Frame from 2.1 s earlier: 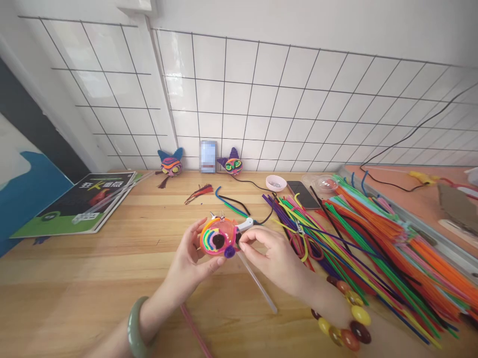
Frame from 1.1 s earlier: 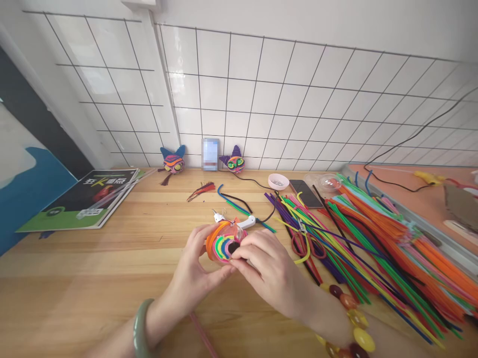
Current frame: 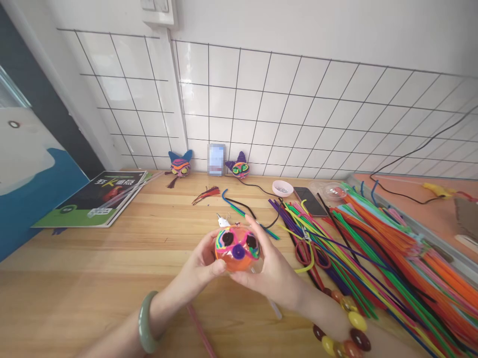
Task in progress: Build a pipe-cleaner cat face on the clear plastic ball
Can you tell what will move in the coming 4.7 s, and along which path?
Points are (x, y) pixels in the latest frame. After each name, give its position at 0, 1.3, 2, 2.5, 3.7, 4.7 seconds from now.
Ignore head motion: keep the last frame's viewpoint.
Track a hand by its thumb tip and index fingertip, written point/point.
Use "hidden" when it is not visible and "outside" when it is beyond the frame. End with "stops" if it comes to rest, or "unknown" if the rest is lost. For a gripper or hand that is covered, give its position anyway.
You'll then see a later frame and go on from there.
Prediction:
clear plastic ball with pipe-cleaner cat face: (238, 249) (238, 246) (210, 226) (205, 223) (214, 230) (191, 219)
left hand: (225, 259)/(230, 230) (221, 264)/(217, 219) (213, 234)/(208, 212) (209, 229)/(205, 212) (223, 249)/(203, 213) (204, 223)/(184, 206)
right hand: (233, 272)/(248, 215) (235, 272)/(251, 217) (235, 277)/(245, 219) (236, 273)/(237, 227) (238, 267)/(238, 226) (282, 208)/(277, 204)

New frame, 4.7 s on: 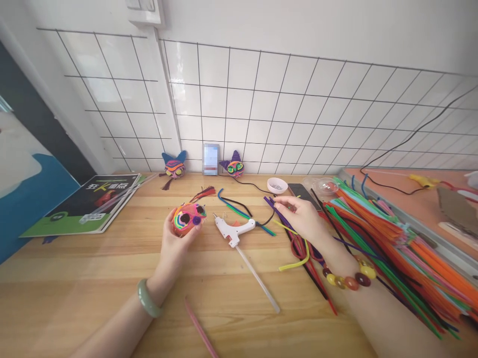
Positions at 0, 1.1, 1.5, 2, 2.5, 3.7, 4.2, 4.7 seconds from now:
clear plastic ball with pipe-cleaner cat face: (187, 220) (195, 220) (195, 221) (194, 220) (184, 217) (207, 230) (213, 235) (211, 232)
green pipe cleaner: (249, 219) (249, 217) (240, 193) (244, 198) (242, 231) (219, 220) (216, 233) (218, 234)
white hot glue gun: (231, 232) (231, 232) (231, 232) (231, 232) (229, 234) (223, 255) stops
left hand: (200, 224)/(180, 208) (206, 230)/(185, 207) (207, 230)/(185, 206) (207, 230)/(183, 207) (197, 222)/(174, 205) (217, 243)/(196, 211) (219, 250)/(206, 215) (211, 246)/(207, 216)
right hand: (277, 205)/(272, 202) (239, 213)/(239, 209) (242, 185)/(241, 187) (257, 198)/(254, 196) (249, 234)/(232, 230) (236, 216)/(237, 221) (228, 231)/(223, 235) (228, 234)/(222, 238)

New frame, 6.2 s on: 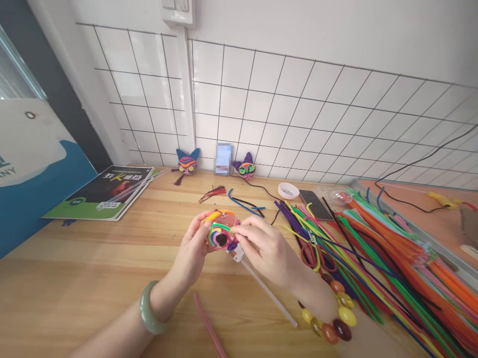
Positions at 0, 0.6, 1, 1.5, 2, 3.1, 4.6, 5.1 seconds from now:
clear plastic ball with pipe-cleaner cat face: (222, 231) (223, 231) (223, 233) (229, 239) (232, 242) (233, 243) (234, 257) (232, 258)
green pipe cleaner: (228, 230) (228, 234) (229, 235) (235, 232) (238, 232) (237, 233) (266, 251) (287, 254)
left hand: (212, 220)/(215, 215) (213, 219)/(217, 214) (215, 220)/(219, 217) (219, 225)/(223, 218) (220, 227)/(228, 220) (224, 231)/(230, 222) (226, 238)/(232, 232) (225, 236)/(232, 230)
right hand: (242, 237)/(229, 232) (243, 246)/(232, 249) (246, 250)/(232, 249) (251, 238)/(240, 236) (257, 234)/(243, 235) (253, 237)/(241, 235) (244, 222)/(235, 216) (270, 212)/(259, 200)

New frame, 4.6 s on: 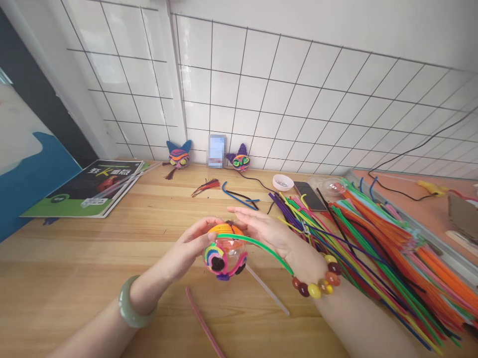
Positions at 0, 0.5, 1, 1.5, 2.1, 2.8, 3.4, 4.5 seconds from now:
clear plastic ball with pipe-cleaner cat face: (226, 252) (223, 253) (215, 238) (218, 236) (218, 237) (221, 234) (228, 232) (228, 233)
green pipe cleaner: (258, 244) (280, 246) (250, 201) (256, 205) (273, 217) (271, 212) (267, 204) (267, 205)
left hand: (216, 232)/(224, 226) (216, 231)/(224, 223) (200, 217)/(213, 213) (206, 220)/(214, 212) (210, 236)/(215, 214) (213, 241)/(216, 213) (220, 244)/(223, 209) (219, 236)/(223, 206)
right hand: (235, 215)/(227, 209) (261, 204)/(250, 192) (251, 226)/(249, 215) (229, 324)/(214, 326) (239, 227)/(238, 224) (238, 222)/(240, 228) (243, 214)/(244, 215) (240, 217)/(242, 221)

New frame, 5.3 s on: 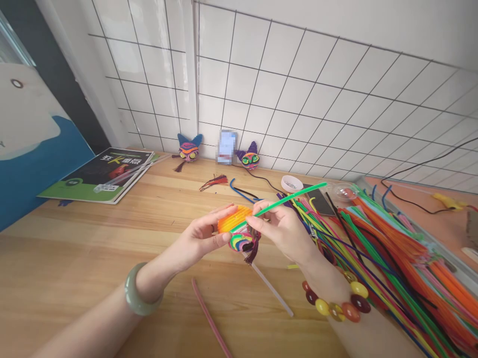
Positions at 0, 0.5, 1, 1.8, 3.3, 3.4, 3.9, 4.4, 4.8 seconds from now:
green pipe cleaner: (278, 203) (278, 204) (280, 202) (279, 200) (265, 210) (265, 210) (263, 208) (261, 208) (258, 208)
left hand: (232, 237)/(238, 209) (233, 241)/(239, 209) (234, 242)/(238, 210) (232, 238)/(237, 211) (219, 238)/(230, 207) (220, 237)/(230, 207) (220, 234)/(231, 206) (217, 229)/(230, 204) (218, 226)/(230, 205)
right hand: (249, 218)/(253, 220) (247, 219)/(254, 222) (243, 222)/(254, 220) (241, 225)/(251, 223) (254, 214)/(254, 217) (255, 214)/(254, 216) (255, 209)/(254, 211) (254, 209)/(252, 210) (251, 209)/(248, 211)

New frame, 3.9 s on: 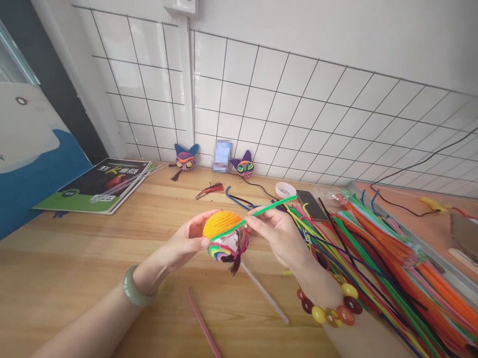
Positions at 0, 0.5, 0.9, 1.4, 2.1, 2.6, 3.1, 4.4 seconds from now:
clear plastic ball with pipe-cleaner cat face: (226, 237) (225, 235) (224, 234) (225, 234) (223, 233) (220, 231) (220, 231) (189, 203)
green pipe cleaner: (255, 215) (253, 215) (250, 215) (251, 214) (257, 206) (253, 210) (241, 218) (255, 215)
left hand: (213, 241)/(224, 214) (211, 236)/(224, 212) (212, 234)/(224, 212) (212, 231)/(226, 214) (212, 227)/(226, 216) (210, 224)/(225, 212) (211, 223)/(226, 213) (187, 199)/(192, 194)
right hand: (247, 217)/(246, 218) (246, 216)/(245, 218) (243, 216)/(242, 219) (244, 214)/(242, 218) (255, 211)/(257, 235) (263, 217)/(250, 208) (252, 223)/(242, 219) (261, 217)/(250, 220)

